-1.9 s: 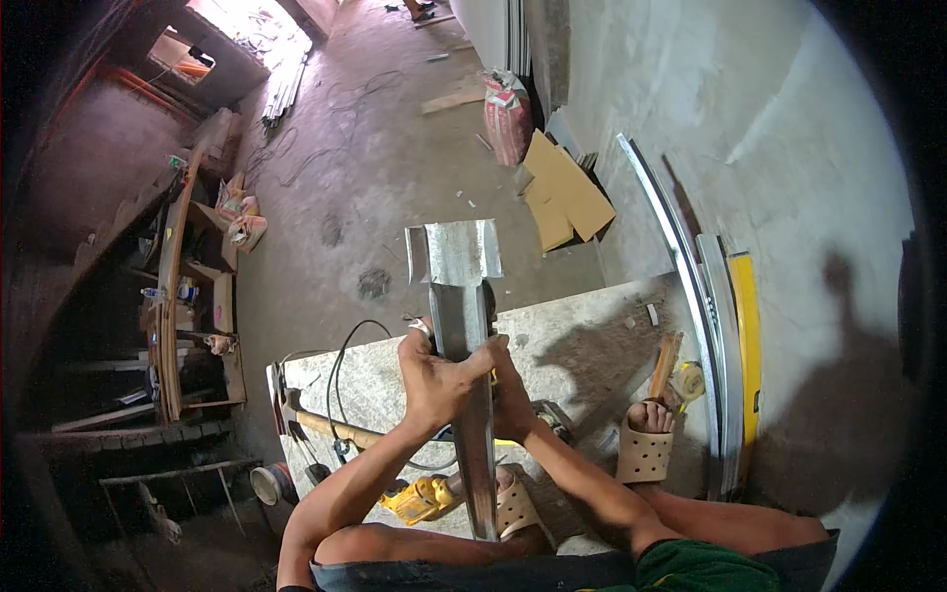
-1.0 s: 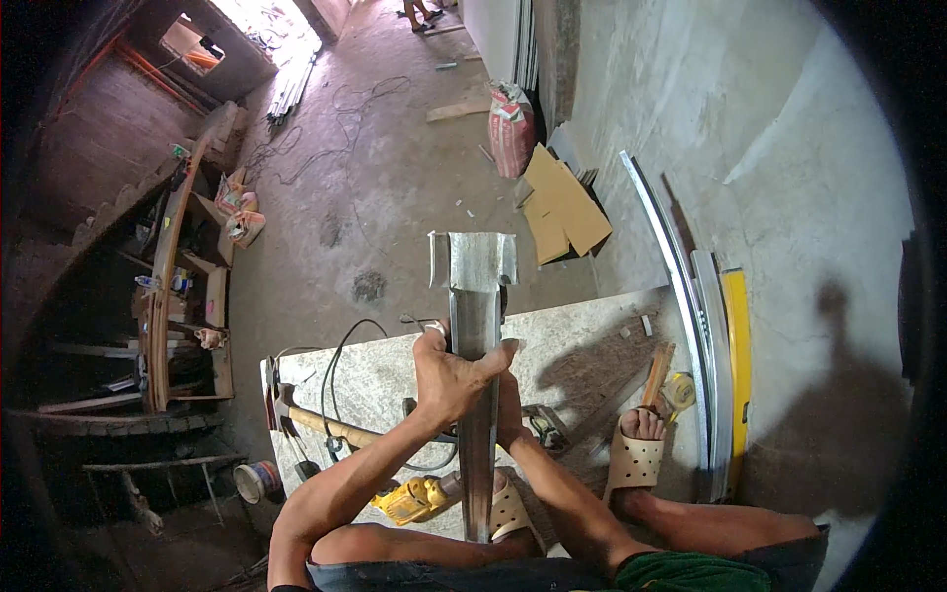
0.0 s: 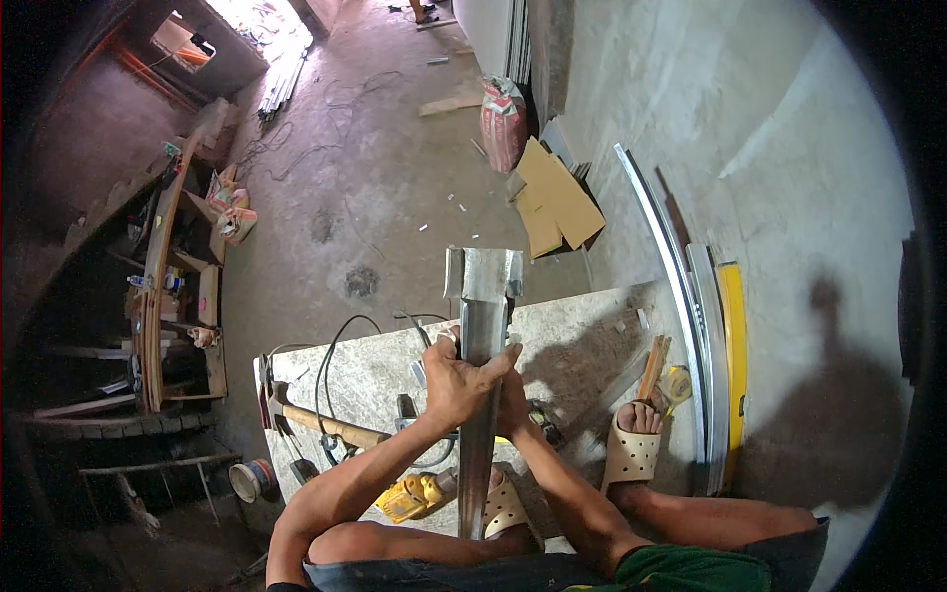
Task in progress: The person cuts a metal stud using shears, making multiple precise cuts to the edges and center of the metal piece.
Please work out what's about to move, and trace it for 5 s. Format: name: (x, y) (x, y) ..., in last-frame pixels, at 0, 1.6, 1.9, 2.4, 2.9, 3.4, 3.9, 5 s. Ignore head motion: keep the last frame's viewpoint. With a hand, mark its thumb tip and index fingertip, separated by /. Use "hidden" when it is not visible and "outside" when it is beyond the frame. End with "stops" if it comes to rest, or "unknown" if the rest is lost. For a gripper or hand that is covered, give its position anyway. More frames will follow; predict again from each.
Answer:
galvanized metal stud: (479, 400) (474, 400) (475, 405) (475, 407) (477, 409) (465, 408) (429, 401) (377, 426)
yellow-handled metal shears: (511, 321) (504, 323) (503, 327) (504, 327) (507, 326) (504, 321) (567, 299) (552, 255)
left hand: (509, 348)/(489, 346) (503, 351)/(492, 348) (499, 357)/(488, 354) (502, 357)/(490, 352) (507, 361)/(494, 354) (497, 393)/(457, 368) (461, 377)/(427, 334) (442, 443)/(449, 409)
right hand: (482, 358)/(467, 359) (463, 383)/(481, 367) (467, 380)/(485, 363) (466, 381)/(479, 370) (465, 375)/(474, 354) (481, 357)/(487, 358) (533, 315)/(531, 315) (546, 283)/(549, 276)

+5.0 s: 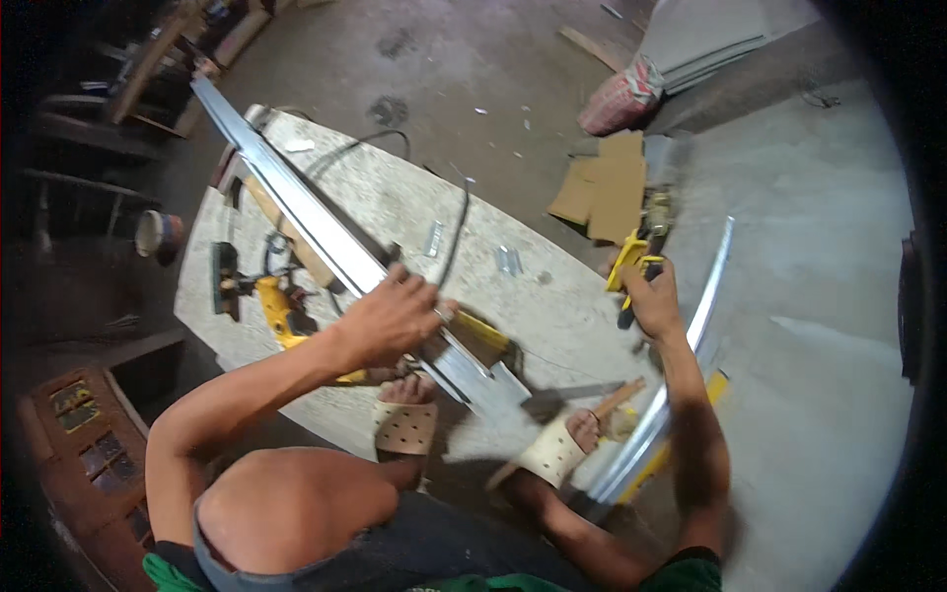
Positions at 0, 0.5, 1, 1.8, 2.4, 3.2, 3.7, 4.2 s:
galvanized metal stud: (352, 263) (367, 261) (371, 266) (370, 269) (370, 269) (369, 268) (371, 270) (380, 272)
yellow-handled metal shears: (645, 249) (594, 431) (578, 423) (573, 425) (571, 426) (570, 427) (575, 426) (582, 430)
left hand: (408, 327)/(443, 299) (421, 313)/(445, 295) (430, 311)/(447, 296) (427, 315)/(446, 299) (433, 314)/(443, 302) (432, 320)/(443, 306) (438, 320)/(450, 307) (441, 317)/(453, 303)
right hand: (622, 265)/(625, 261) (619, 485)/(613, 434) (602, 473)/(591, 431) (595, 473)/(585, 435) (591, 474)/(586, 439) (590, 472)/(591, 444) (592, 470)/(588, 439) (606, 478)/(600, 434)

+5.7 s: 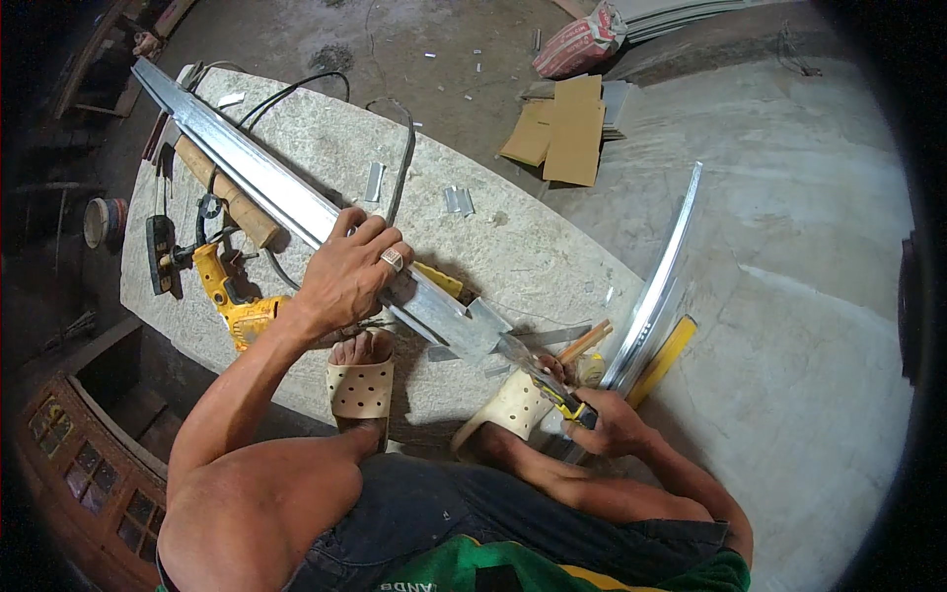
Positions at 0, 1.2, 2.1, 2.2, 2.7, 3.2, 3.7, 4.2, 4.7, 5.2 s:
galvanized metal stud: (318, 221) (319, 227) (323, 231) (323, 231) (326, 229) (325, 225) (326, 222) (330, 208) (335, 199) (334, 201)
yellow-handled metal shears: (547, 383) (543, 391) (544, 395) (541, 398) (553, 386) (552, 399) (556, 388) (570, 366) (574, 369) (578, 369)
left hand: (391, 265)/(401, 249) (392, 275)/(402, 259) (398, 287)/(409, 267) (398, 289)/(409, 270) (402, 282)/(413, 262) (404, 275)/(412, 256) (401, 280)/(414, 254) (413, 257)/(423, 243) (418, 244)/(428, 231) (414, 246)/(427, 230)
right hand: (566, 426)/(575, 411) (561, 431)/(571, 421) (562, 433)/(566, 412) (559, 436)/(567, 419) (566, 420)/(571, 398) (571, 450)/(561, 423) (569, 434)/(566, 395) (591, 412)/(604, 375) (590, 426)/(587, 383) (604, 431)/(591, 388)

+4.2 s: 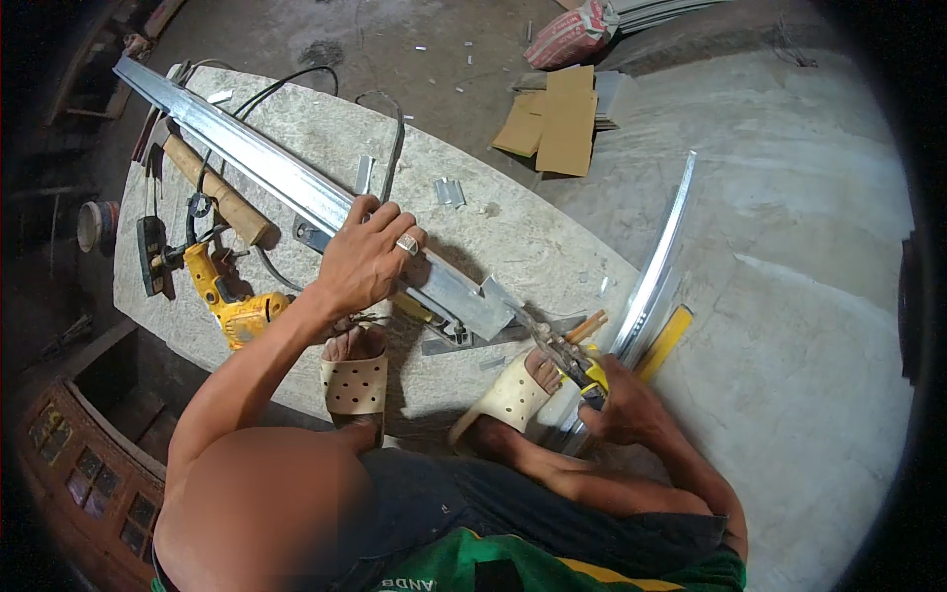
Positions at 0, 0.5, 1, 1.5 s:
right hand: (587, 403)/(600, 365) (587, 417)/(582, 374) (600, 422)/(586, 379) (602, 420)/(590, 366)

